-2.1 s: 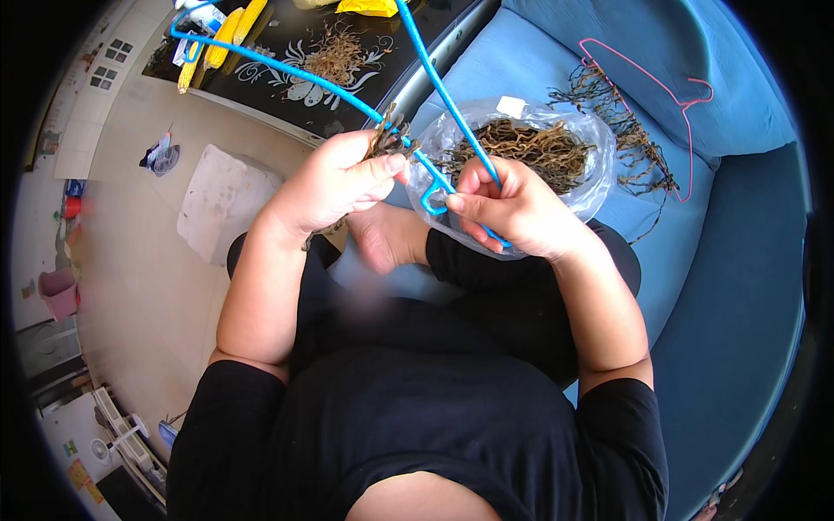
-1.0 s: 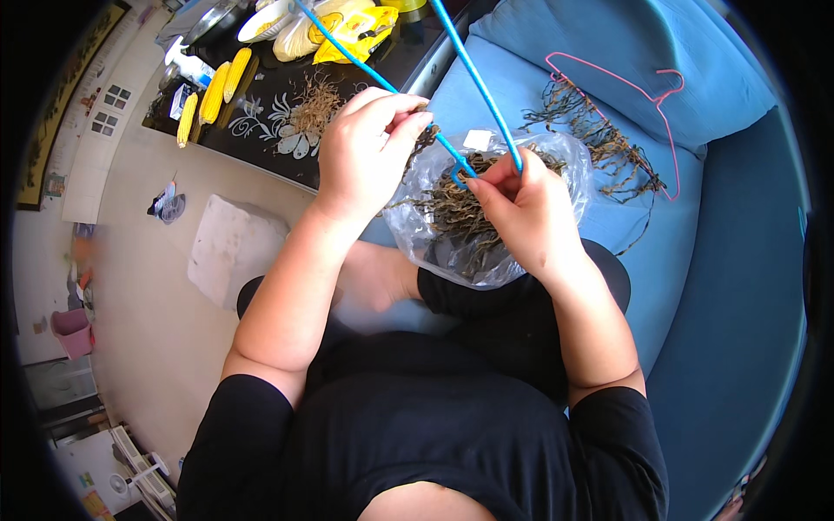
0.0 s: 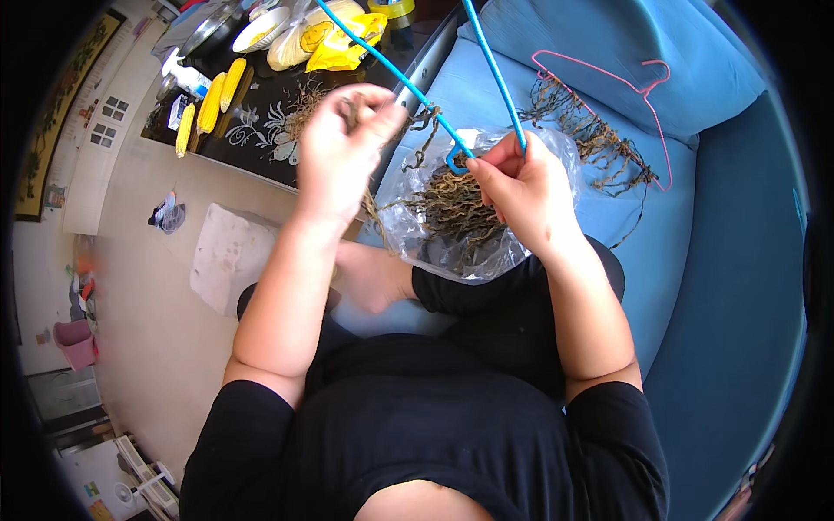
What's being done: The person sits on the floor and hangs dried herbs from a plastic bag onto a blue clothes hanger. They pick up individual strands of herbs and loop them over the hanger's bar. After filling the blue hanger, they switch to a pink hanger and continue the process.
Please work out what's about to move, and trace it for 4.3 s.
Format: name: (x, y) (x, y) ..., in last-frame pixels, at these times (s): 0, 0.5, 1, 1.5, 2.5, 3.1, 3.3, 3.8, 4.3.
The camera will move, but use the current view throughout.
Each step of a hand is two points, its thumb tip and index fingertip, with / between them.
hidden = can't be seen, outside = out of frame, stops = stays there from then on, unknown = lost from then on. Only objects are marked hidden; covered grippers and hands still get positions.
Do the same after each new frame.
blue clothes hanger: (404, 63) (385, 77) (385, 86) (372, 89) (502, 91) (622, 64) (608, 48) (600, 57) hidden
small bunch of dark dried herb strands: (353, 117) (392, 135) (384, 142) (389, 140) (431, 135) hidden hidden hidden hidden
left hand: (379, 106)/(380, 95) (419, 143)/(408, 133) (416, 146)/(404, 138) (411, 148)/(405, 143) (463, 155)/(459, 148) (475, 115)/(478, 107) (434, 113)/(425, 101) (498, 105)/(490, 96) (493, 113)/(491, 107)
right hand: (471, 167)/(490, 168) (462, 180)/(480, 181) (459, 183)/(477, 178) (467, 183)/(485, 174) (546, 161)/(562, 154) (605, 154)/(621, 152) (592, 158)/(610, 154) (582, 152)/(601, 148) unknown

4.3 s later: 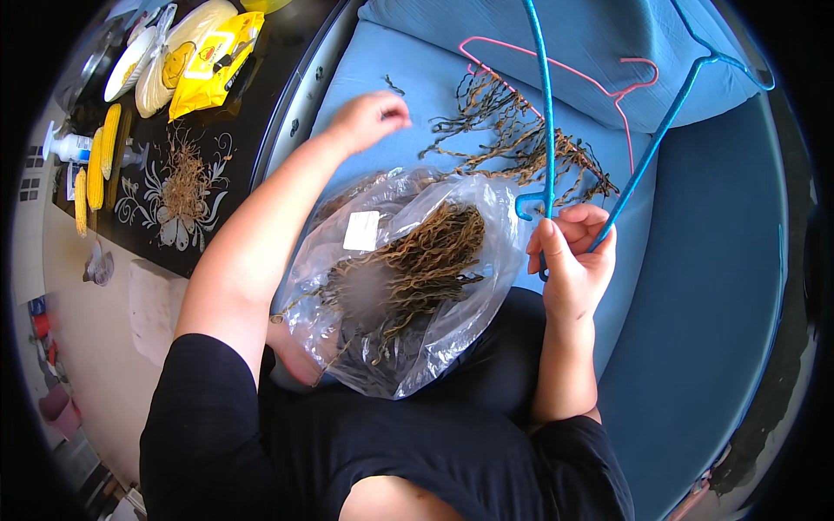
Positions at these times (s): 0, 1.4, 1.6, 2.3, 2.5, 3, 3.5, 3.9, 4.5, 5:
blue clothes hanger: hidden (800, 330) hidden (771, 302) (763, 354) hidden hidden hidden hidden hidden
clear plastic bag of dried herbs: (401, 280) (389, 240) (384, 230) (388, 249) (394, 281) (327, 294) stops
left hand: (407, 127)/(405, 117) (328, 346)/(316, 330) (328, 340)/(309, 324) (347, 335)/(344, 301) (302, 352)/(301, 348) (232, 262)/(238, 253) (299, 261)/(311, 257) (298, 264)/(312, 260) (304, 267)/(320, 266) (314, 274)/(331, 274)

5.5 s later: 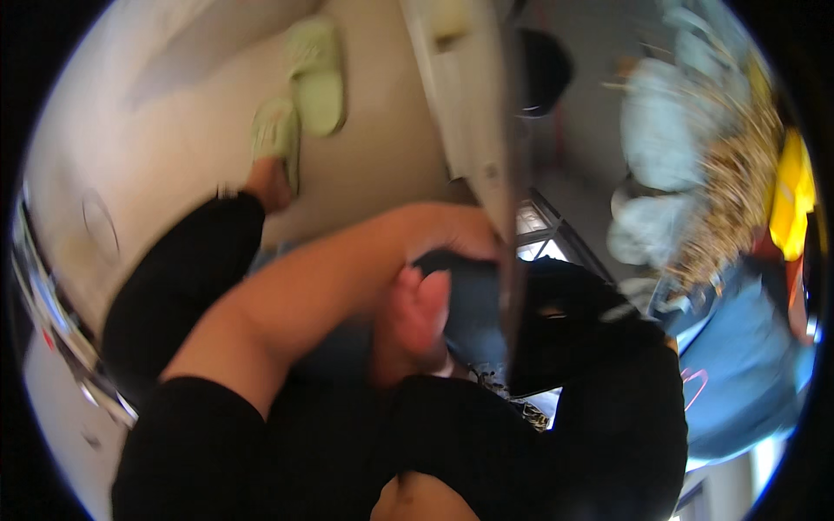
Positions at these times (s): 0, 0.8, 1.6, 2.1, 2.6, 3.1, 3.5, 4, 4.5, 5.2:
clear plastic bag of dried herbs: (515, 401) (515, 401) (515, 401) (515, 401) (515, 401) (583, 419) (589, 477) (563, 502) (572, 425) (561, 468)
single dried herb strand: hidden (431, 175) (405, 168) (412, 178) hidden hidden hidden hidden hidden hidden
left hand: (518, 263)/(518, 264) (402, 194)/(408, 185) (376, 170)/(378, 165) (380, 178)/(383, 174) (266, 244)/(267, 252) (593, 403)/(617, 384) (581, 510)/(580, 511) (524, 518)/outside (491, 464)/(519, 461) (495, 482)/(545, 485)
right hand: (498, 217)/(504, 201) (443, 218)/(444, 203) (443, 216)/(436, 195) (529, 202)/(533, 179) (597, 490)/(631, 470) (543, 499)/(546, 502) (564, 508)/(568, 514) outside (560, 409)/(582, 403) (556, 416)/(605, 389)

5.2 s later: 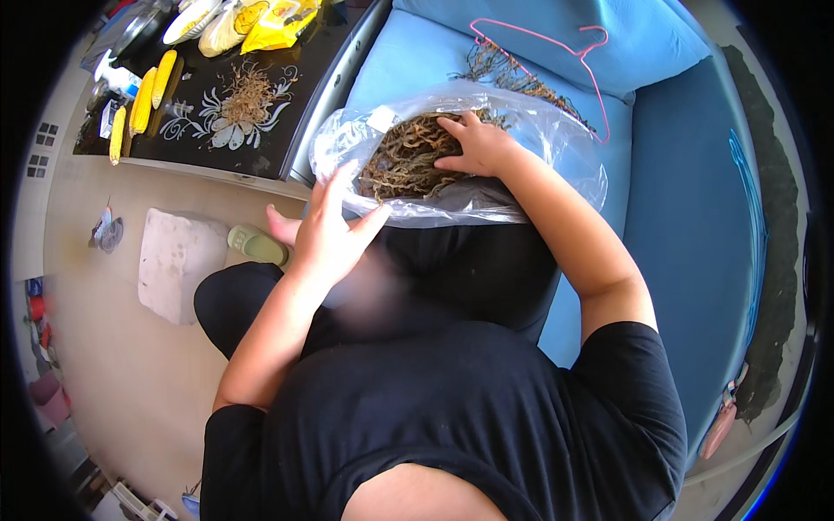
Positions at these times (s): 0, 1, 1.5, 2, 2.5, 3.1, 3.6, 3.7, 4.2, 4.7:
pink clothes hanger: (554, 68) (554, 68) (554, 68) (554, 68) (547, 70) (605, 45) (683, 17) (687, 1) (665, 29) (661, 44)
clear plastic bag of dried herbs: (450, 156) (451, 158) (458, 156) (413, 152) (438, 154) (438, 158) (455, 150) (448, 155) stops
row of long dried herb strands: (519, 78) (519, 78) (519, 78) (519, 78) (519, 78) (589, 82) (629, 18) (627, 2) (609, 96) (606, 112)
left hand: (376, 212)/(353, 164) (358, 202)/(349, 195) (362, 210)/(340, 219) (319, 200)/(280, 140) (414, 237)/(417, 209) (443, 223)/(451, 208) (457, 159)/(473, 137) (458, 86)/(469, 61) outside outside
right hand: (438, 167)/(444, 122) (404, 176)/(387, 165) (410, 195)/(385, 154) (489, 146)/(484, 129) (602, 134)/(612, 130) (669, 122)/(661, 129) (754, 122)/(736, 118) (770, 129)/(754, 125) (771, 219)/(759, 224) (758, 237)/(745, 242)

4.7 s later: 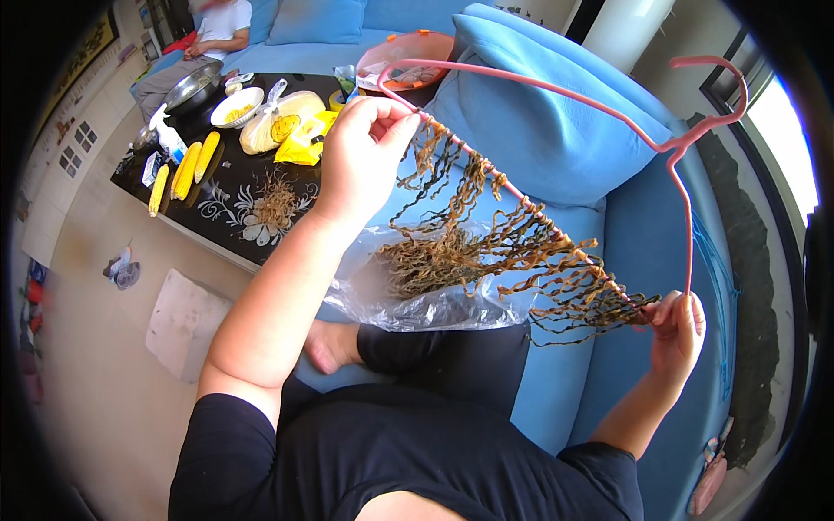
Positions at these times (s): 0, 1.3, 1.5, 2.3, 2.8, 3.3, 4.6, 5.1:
pink clothes hanger: (580, 163) (560, 178) (553, 183) (550, 180) (544, 197) (541, 195) (551, 182) (548, 193)
row of long dried herb strands: (521, 238) (511, 243) (505, 242) (501, 243) (499, 252) (498, 251) (488, 244) (499, 256)
small bunch of brown dried herb strands: hidden hidden hidden (392, 175) (399, 164) (362, 155) (399, 179) (401, 175)
left hand: (418, 123)/(408, 122) (309, 99)/(328, 94) (392, 132)/(392, 136) (414, 169)/(407, 167) (409, 165)/(403, 166) (385, 140)/(388, 135) (426, 182)/(422, 173) (414, 177)/(402, 168)
right hand: (687, 297)/(673, 306) (665, 295)/(657, 314) (663, 291)/(654, 312) (660, 296)/(652, 317) (657, 302)/(646, 316) (655, 297)/(647, 322) (659, 291)/(650, 315) (656, 294)/(647, 312)

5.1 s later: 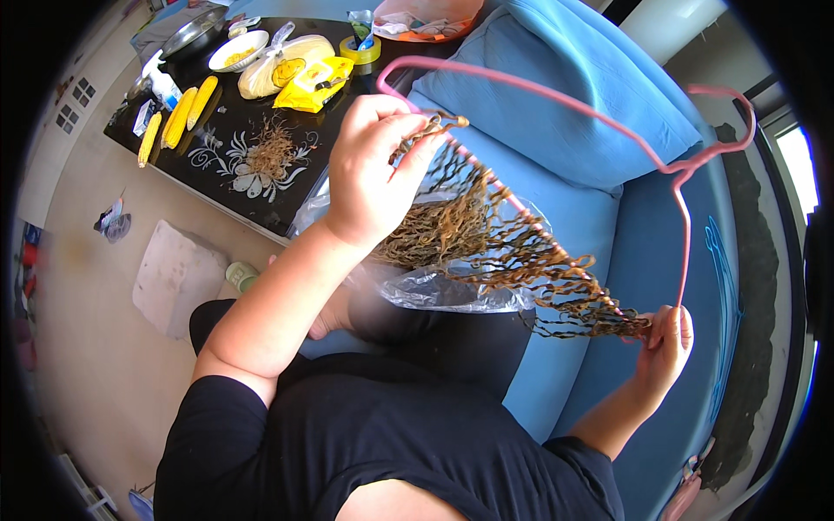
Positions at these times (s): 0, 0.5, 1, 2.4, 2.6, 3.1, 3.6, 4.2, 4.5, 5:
pink clothes hanger: (580, 176) (577, 175) (578, 176) (559, 189) (563, 184) (566, 180) (564, 189) (581, 193) stops
row of long dried herb strands: (534, 251) (534, 247) (532, 245) (524, 267) (526, 262) (527, 256) (525, 262) (544, 264) stops
small bunch of brown dried herb strands: (420, 132) (381, 131) (423, 143) (406, 128) (408, 138) (390, 136) (387, 143) (430, 204) (425, 256) (425, 256)
left hand: (435, 136)/(422, 123) (421, 138)/(394, 117) (445, 152)/(440, 149) (433, 138)/(428, 136) (431, 142)/(427, 141) (423, 134)/(421, 137) (406, 135)/(410, 138) (447, 189)/(442, 188) (455, 204)/(450, 190) (467, 192)/(461, 181)

